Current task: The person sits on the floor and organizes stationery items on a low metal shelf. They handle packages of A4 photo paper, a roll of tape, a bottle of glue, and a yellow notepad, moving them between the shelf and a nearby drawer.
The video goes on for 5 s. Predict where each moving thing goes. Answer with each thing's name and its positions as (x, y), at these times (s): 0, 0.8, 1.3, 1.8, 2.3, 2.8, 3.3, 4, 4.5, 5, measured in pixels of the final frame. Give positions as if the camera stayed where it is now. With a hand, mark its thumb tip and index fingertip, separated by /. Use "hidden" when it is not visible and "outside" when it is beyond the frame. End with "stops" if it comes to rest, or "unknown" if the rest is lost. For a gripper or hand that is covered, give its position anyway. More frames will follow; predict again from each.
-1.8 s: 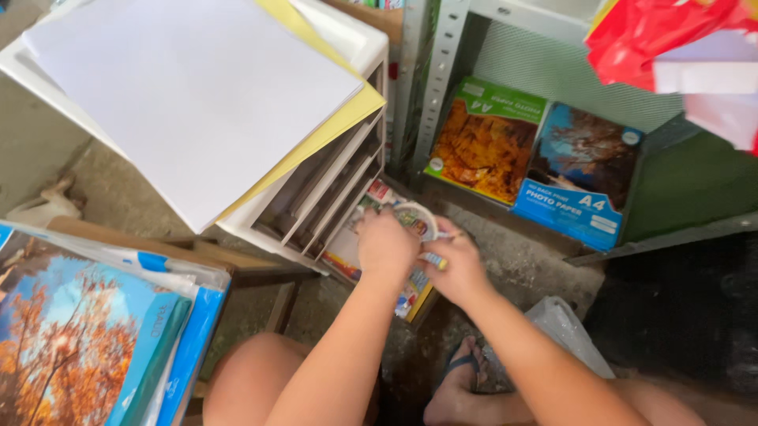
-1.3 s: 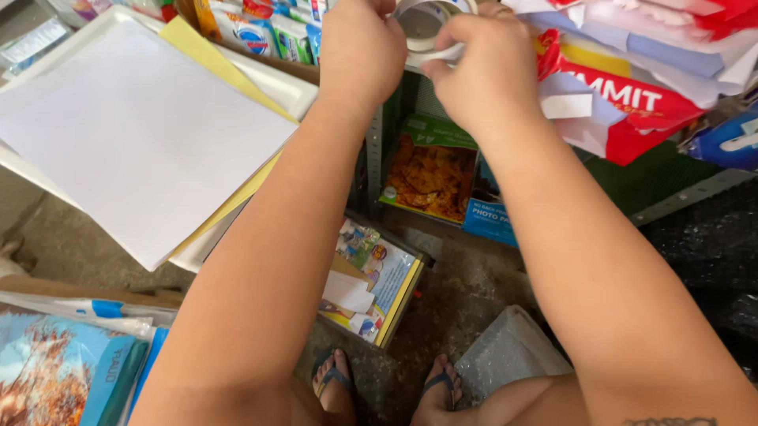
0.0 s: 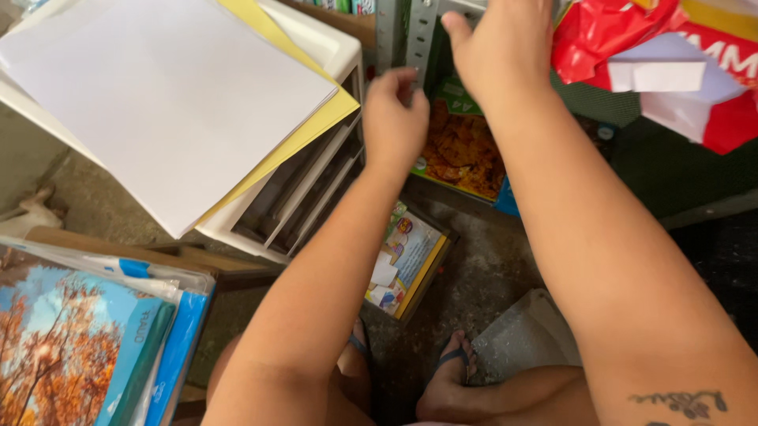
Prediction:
clear plastic bag with green header: (394, 227) (380, 217) (391, 213) (395, 206) (390, 216) (379, 211) (393, 207) (394, 202) (398, 203) (396, 192)
glue bottle with green label: hidden hidden (396, 244) (405, 227) (392, 232) (385, 225) (397, 227) (400, 222) (408, 221) (405, 216)
glue bottle with red label: hidden hidden (407, 232) (420, 208) (412, 226) (400, 217) (415, 215) (416, 206) stops
left hand: (415, 95)/(414, 77) (389, 238)/(381, 209) (375, 201)/(372, 203) (377, 201)/(394, 196) (417, 225)/(404, 222) (397, 211)/(387, 217) (418, 210)/(405, 214) (407, 189)/(409, 196) (399, 184)/(406, 197) (392, 182)/(394, 184)

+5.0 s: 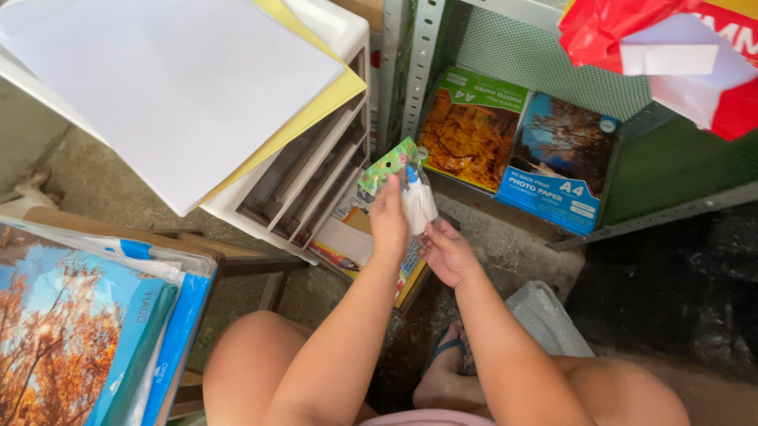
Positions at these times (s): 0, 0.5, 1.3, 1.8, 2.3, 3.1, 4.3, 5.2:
clear plastic bag with green header: (400, 186) (400, 190) (402, 164) (204, 75) (176, 60) stops
glue bottle with green label: (409, 209) (410, 221) (419, 236) (405, 247) (395, 239) (379, 227) outside outside
glue bottle with red label: (422, 199) (420, 203) (427, 220) (408, 231) (415, 226) (426, 217) stops
left hand: (397, 174)/(399, 177) (394, 181)/(396, 181) (389, 151)/(401, 142) (109, 31)/(91, 21) (447, 149)/(454, 127) (391, 233)/(392, 235) outside outside
right hand: (424, 223)/(424, 221) (418, 226)/(419, 221) (432, 229)/(431, 226) (422, 242)/(418, 237) (414, 234)/(419, 235) (405, 248)/(402, 241) outside outside

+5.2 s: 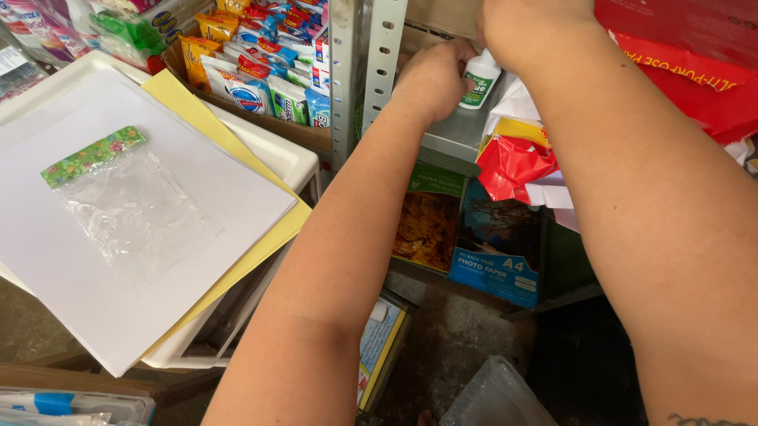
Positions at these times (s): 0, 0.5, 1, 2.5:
glue bottle with green label: (478, 80) (475, 76) hidden (482, 98)
glue bottle with red label: (379, 311) (379, 311) (379, 311) (387, 294)
left hand: (469, 89)/(474, 65) (465, 85)/(466, 60) (428, 225)/(424, 232) (387, 298)/(378, 286)
right hand: (502, 32)/(502, 34) (504, 41)/(472, 33) (429, 216)/(415, 211) (384, 302)/(382, 285)

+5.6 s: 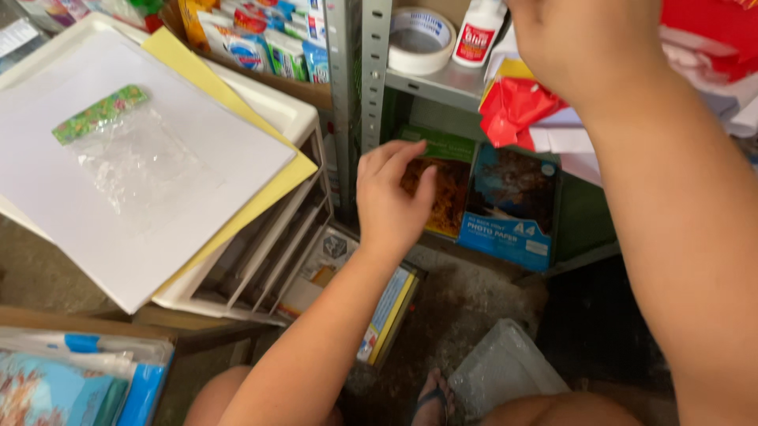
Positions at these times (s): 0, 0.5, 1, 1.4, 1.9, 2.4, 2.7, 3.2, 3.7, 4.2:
bunch of white and brown envelopes: (308, 290) (308, 290) (330, 293) (338, 290) (361, 296) (422, 247) (302, 149) (172, 148) (166, 162) (166, 162)
left hand: (424, 166)/(419, 146) (366, 305)/(364, 299) (358, 323)/(345, 303) (349, 315)/(344, 298) (364, 278)/(327, 288) (431, 255)/(389, 224) (299, 162)/(225, 119) (140, 125)/(98, 117) unknown

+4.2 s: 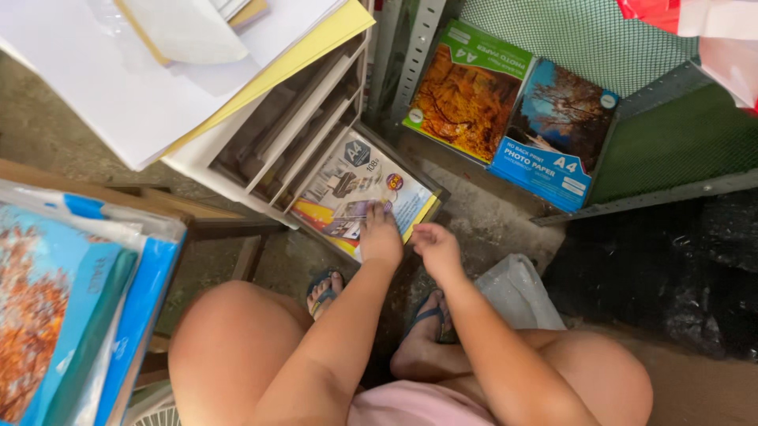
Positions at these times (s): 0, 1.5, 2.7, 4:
Quaff inkjet paper pack: (361, 195) (362, 181) (421, 168) (432, 164)
left hand: (390, 224)/(389, 208) (375, 207)/(377, 202) (404, 140)/(399, 94) (391, 96)/(394, 103)
right hand: (416, 238)/(416, 226) (408, 224)/(404, 222) (463, 167)/(443, 142) (528, 164)/(528, 168)

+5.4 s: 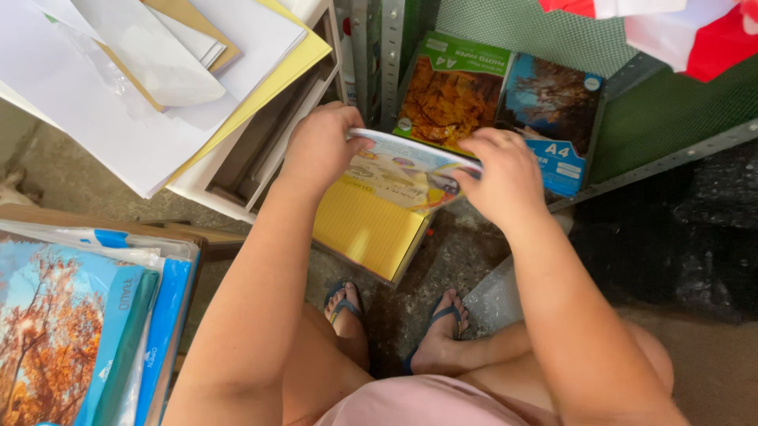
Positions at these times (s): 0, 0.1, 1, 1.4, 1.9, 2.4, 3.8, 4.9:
Quaff inkjet paper pack: (403, 172) (395, 167) (506, 163) (495, 103) (467, 82) (458, 91) stops
left hand: (368, 145)/(361, 134) (371, 146)/(365, 134) (440, 176)/(399, 158) (463, 149)/(439, 142) (434, 112)/(413, 118) (435, 130)/(428, 145) (419, 231)/(407, 197) (406, 200)/(413, 183)
right hand: (457, 173)/(461, 151) (430, 167)/(426, 135) (571, 176)/(573, 173) (499, 148)/(519, 145) (463, 119)/(465, 119) (449, 142)/(448, 149) (430, 220)/(434, 206) (394, 225)/(422, 215)

